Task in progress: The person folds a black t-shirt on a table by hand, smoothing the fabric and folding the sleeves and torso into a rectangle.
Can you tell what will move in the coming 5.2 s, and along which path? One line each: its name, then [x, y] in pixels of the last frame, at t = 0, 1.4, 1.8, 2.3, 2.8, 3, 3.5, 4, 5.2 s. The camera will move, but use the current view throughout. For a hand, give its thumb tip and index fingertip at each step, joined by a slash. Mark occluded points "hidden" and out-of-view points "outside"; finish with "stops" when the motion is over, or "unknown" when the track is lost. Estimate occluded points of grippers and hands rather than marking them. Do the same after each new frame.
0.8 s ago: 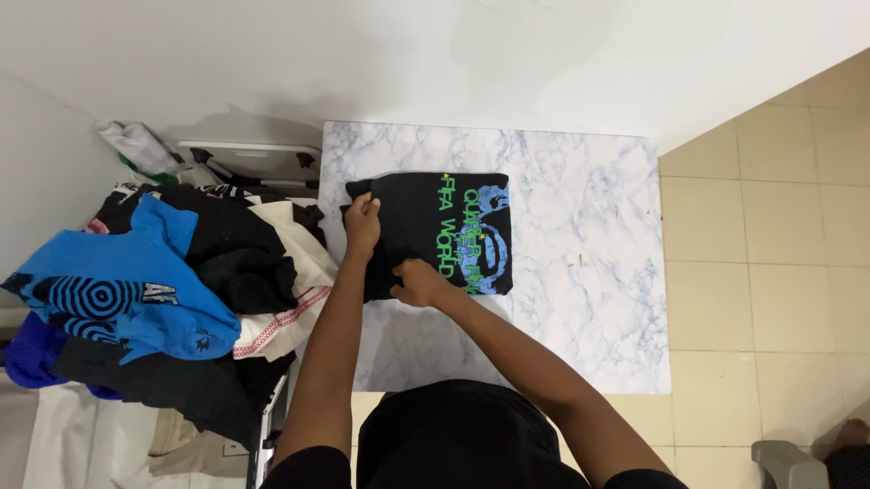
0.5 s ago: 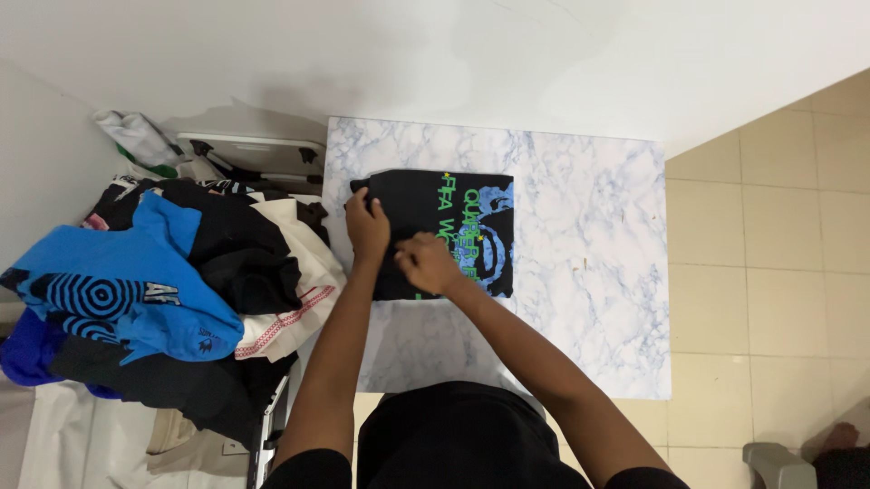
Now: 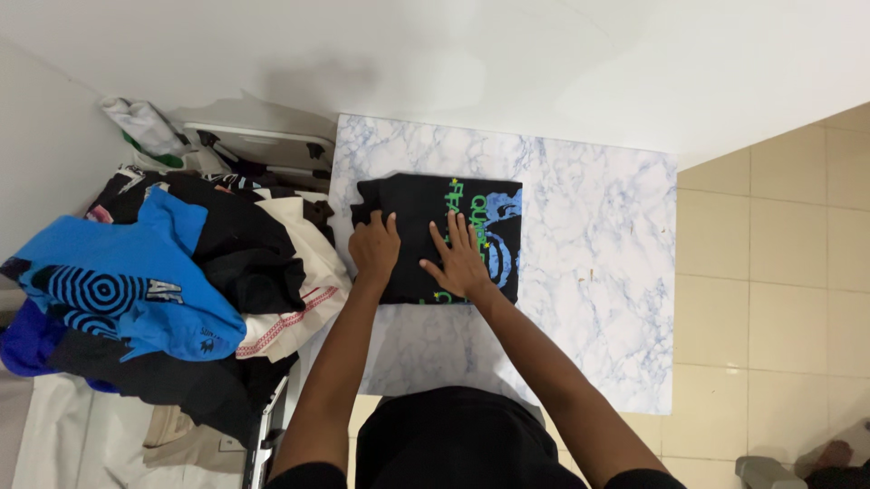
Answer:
black t-shirt with green and blue print: [438, 238] [434, 240] [438, 244] [438, 244] [447, 247] [460, 251] [441, 258] [438, 254] [424, 251]
left hand: [394, 214]/[378, 212] [455, 234]/[433, 206] [498, 282]/[475, 246] [516, 304]/[503, 269] [510, 285]/[510, 266] [519, 275]/[522, 257] [444, 283]/[444, 263] [420, 295]/[413, 287] [458, 276]/[408, 232]
right hand: [421, 262]/[433, 222] [464, 246]/[490, 215] [488, 241]/[508, 214] [505, 233]/[511, 212] [514, 236]/[526, 213] [522, 220]/[536, 205] [445, 221]/[457, 201] [401, 236]/[410, 213] [414, 233]/[411, 200]

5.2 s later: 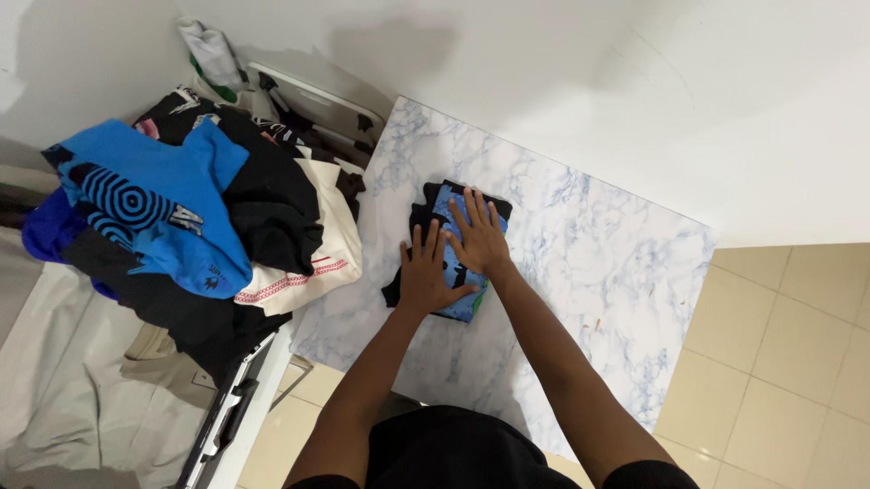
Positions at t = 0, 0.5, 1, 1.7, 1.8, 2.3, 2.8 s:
black t-shirt with green and blue print: [451, 253] [450, 255] [460, 251] [452, 210] [443, 212] [429, 247] [435, 258]
left hand: [478, 287]/[442, 230] [459, 302]/[427, 249] [449, 235]/[416, 213] [450, 205]/[442, 200] [438, 203]/[460, 212] [371, 230]/[391, 228] [432, 319]/[426, 259]
right hand: [447, 232]/[453, 199] [446, 233]/[467, 196] [486, 229]/[524, 218] [451, 235]/[453, 204] [435, 247]/[434, 218] [434, 296]/[445, 245] [454, 287]/[453, 250]

